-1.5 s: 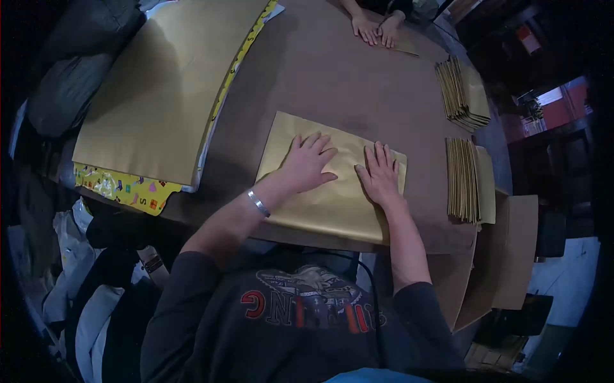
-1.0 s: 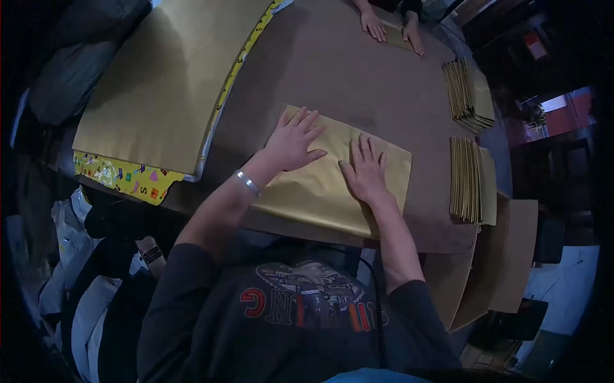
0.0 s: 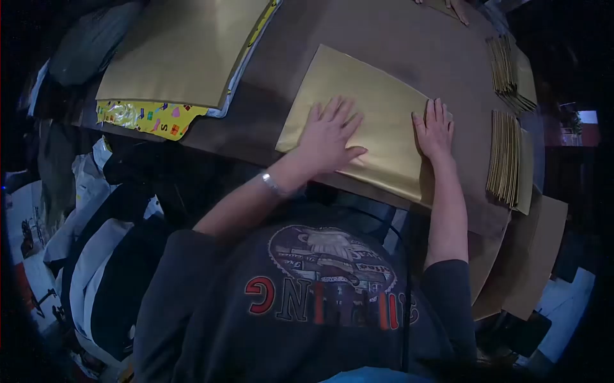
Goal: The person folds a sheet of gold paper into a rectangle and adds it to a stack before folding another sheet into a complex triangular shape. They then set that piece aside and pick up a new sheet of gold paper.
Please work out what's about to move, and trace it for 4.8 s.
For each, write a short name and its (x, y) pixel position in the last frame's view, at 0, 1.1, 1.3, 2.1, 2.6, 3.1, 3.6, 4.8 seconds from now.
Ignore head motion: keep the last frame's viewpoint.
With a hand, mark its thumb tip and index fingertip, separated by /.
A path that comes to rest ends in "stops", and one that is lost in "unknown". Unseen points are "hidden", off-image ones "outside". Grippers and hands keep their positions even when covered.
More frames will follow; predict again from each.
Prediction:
folded gold paper sheet: (360, 124) (372, 129) (371, 130) (378, 128) (391, 121) (380, 141) (431, 163) (372, 132)
left hand: (361, 149)/(359, 112) (411, 233)/(430, 203) (382, 227)/(398, 192) (278, 161)/(287, 147) (283, 139)/(284, 134) (314, 68)/(317, 45) (350, 60)/(350, 48) (307, 144)/(305, 122)
right hand: (416, 114)/(433, 100) (414, 114)/(433, 99) (415, 115)/(432, 100) (421, 128)/(436, 111) (355, 155)/(363, 151) (468, 169)/(468, 157) (505, 170)/(517, 165) (419, 171)/(425, 163)

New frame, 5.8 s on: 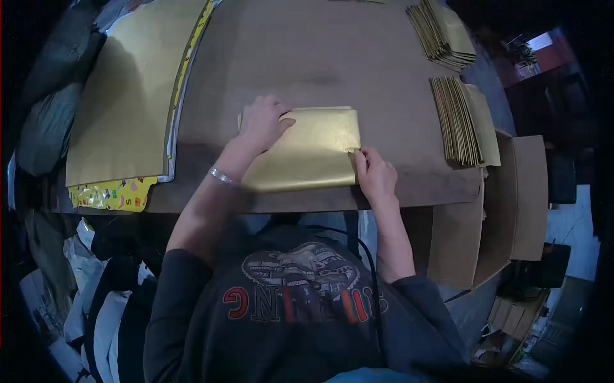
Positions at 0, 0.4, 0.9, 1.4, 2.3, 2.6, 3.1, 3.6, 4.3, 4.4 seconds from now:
left hand: (291, 121)/(291, 110) (288, 118)/(288, 111) (287, 118)/(288, 109) (279, 140)/(277, 122) (246, 115)/(241, 115) (279, 125)/(276, 119) (291, 150)/(286, 119) (294, 150)/(288, 118) (278, 188)/(270, 157) (270, 192)/(262, 159)
right hand: (358, 153)/(363, 155) (358, 149)/(366, 155) (313, 147)/(316, 123) (307, 141)/(313, 115) (310, 137)/(316, 112) (310, 135)/(316, 111) (306, 135)/(323, 108) (334, 158)/(345, 131) (344, 158)/(355, 133) (338, 160)/(351, 133)

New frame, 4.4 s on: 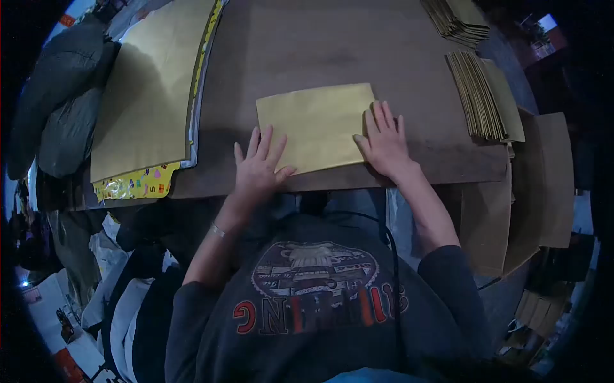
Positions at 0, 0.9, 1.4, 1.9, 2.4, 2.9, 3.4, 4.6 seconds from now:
folded gold paper sheet: (318, 128) (335, 134) (321, 136) (314, 140) (337, 119) (554, 65) (515, 97) (514, 98)
left hand: (292, 170)/(282, 138) (291, 168)/(282, 137) (352, 194)/(352, 161) (276, 205)/(270, 176) (244, 185)/(240, 168) (246, 173)/(241, 161) stops
right hand: (359, 136)/(370, 109) (382, 173)/(394, 145) unknown

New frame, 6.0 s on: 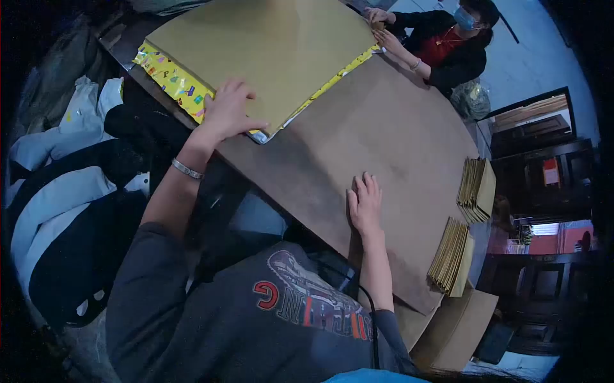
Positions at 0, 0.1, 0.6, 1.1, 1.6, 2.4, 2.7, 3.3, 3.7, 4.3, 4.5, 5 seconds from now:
large gold paper sheet: hidden hidden hidden hidden hidden hidden hidden hidden (228, 57) (260, 49) (261, 48) (257, 52)
left hand: (262, 126)/(249, 97) (264, 125)/(253, 93) (265, 104)/(249, 93) (259, 124)/(257, 102) (271, 103)/(255, 88) (264, 122)/(255, 94) (266, 113)/(254, 86) (262, 105)/(250, 85) (262, 117)/(256, 104) (266, 101)/(259, 97) (264, 124)/(259, 100) (264, 115)/(256, 101)

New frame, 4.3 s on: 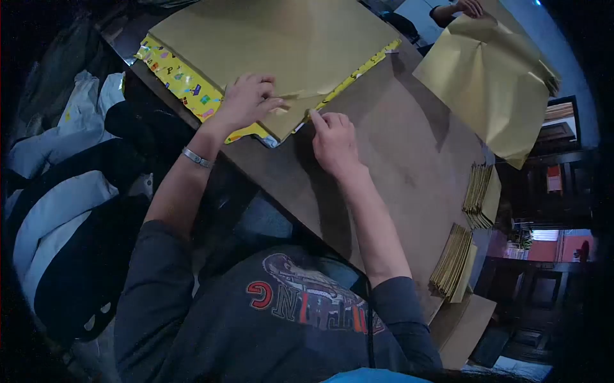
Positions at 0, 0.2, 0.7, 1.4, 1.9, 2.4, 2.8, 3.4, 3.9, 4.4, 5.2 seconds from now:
large gold paper sheet: (273, 48) (274, 47) (270, 51) (273, 51) (269, 51) (271, 54) (273, 54) (287, 36) (290, 73) (291, 112) (294, 106)
left hand: (279, 104)/(270, 98) (277, 130)/(270, 103) (275, 119)/(268, 104) (280, 116)/(268, 104) (279, 129)/(269, 88) (282, 118)/(271, 104) (281, 109)/(274, 96) (272, 85)/(288, 74) (307, 191)/(314, 184) (257, 53)/(247, 33) (231, 24)/(227, 32)
right hand: (320, 134)/(313, 109) (308, 133)/(297, 108) (308, 133)/(300, 105) (312, 131)/(307, 112) (304, 132)/(294, 107) (305, 130)/(298, 99) (310, 135)/(301, 115) (333, 121)/(334, 96) (385, 108)/(377, 120) (380, 132)/(377, 138) (405, 135)/(396, 145)

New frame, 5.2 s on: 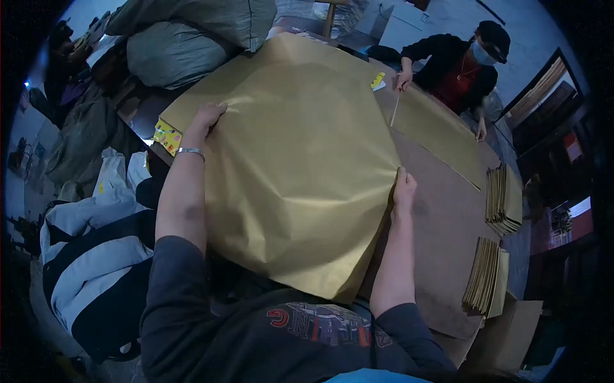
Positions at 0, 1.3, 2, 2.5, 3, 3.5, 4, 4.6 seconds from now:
large gold paper sheet: (293, 168) (407, 247) (390, 238) (390, 238) (389, 238) (398, 236) (402, 230) (401, 232)
left hand: (225, 104)/(224, 111) (384, 132)/(381, 136) (363, 173)/(350, 164) (357, 171)/(351, 162) (353, 184)/(350, 175) (365, 174)/(357, 172) stops
right hand: (401, 168)/(395, 180) (532, 240)/(524, 248) (476, 231)/(474, 242) (460, 269)/(459, 273) (461, 267)/(462, 272) (461, 270)/(460, 275) (467, 266)/(466, 273) (461, 270)/(461, 274)

